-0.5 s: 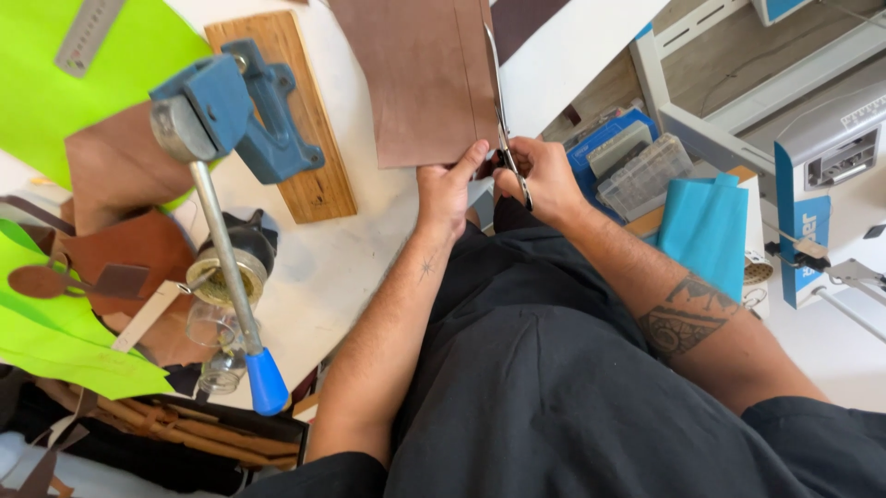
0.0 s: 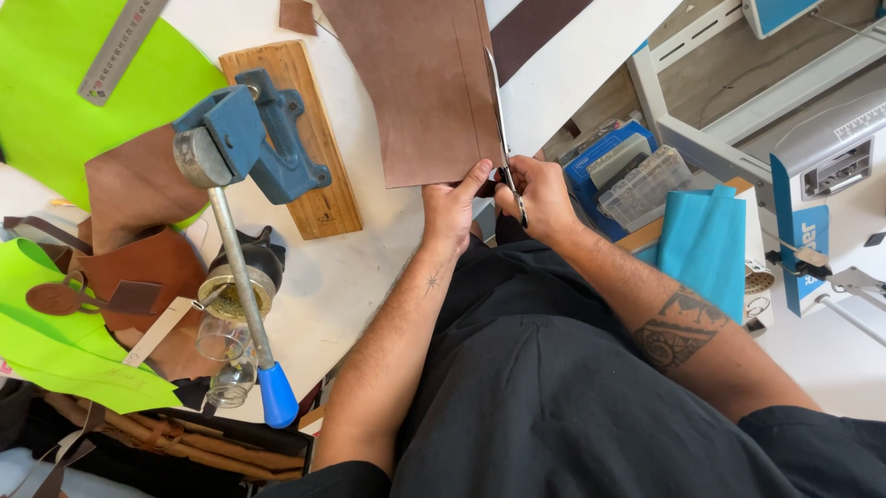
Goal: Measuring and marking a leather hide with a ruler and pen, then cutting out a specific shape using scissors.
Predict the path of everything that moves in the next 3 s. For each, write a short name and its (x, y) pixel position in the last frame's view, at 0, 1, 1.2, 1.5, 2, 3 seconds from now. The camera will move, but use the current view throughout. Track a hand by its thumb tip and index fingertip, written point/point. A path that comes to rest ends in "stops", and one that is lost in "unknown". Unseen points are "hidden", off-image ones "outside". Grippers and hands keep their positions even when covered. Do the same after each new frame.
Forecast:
metal scissors: (505, 155) (507, 145) (507, 149) (505, 151) (503, 123) (505, 118)
right hand: (499, 189)/(499, 185) (499, 177)/(502, 174) (501, 178)/(504, 176) (498, 181)/(497, 175) (493, 151)/(496, 155) (493, 150)/(499, 153)

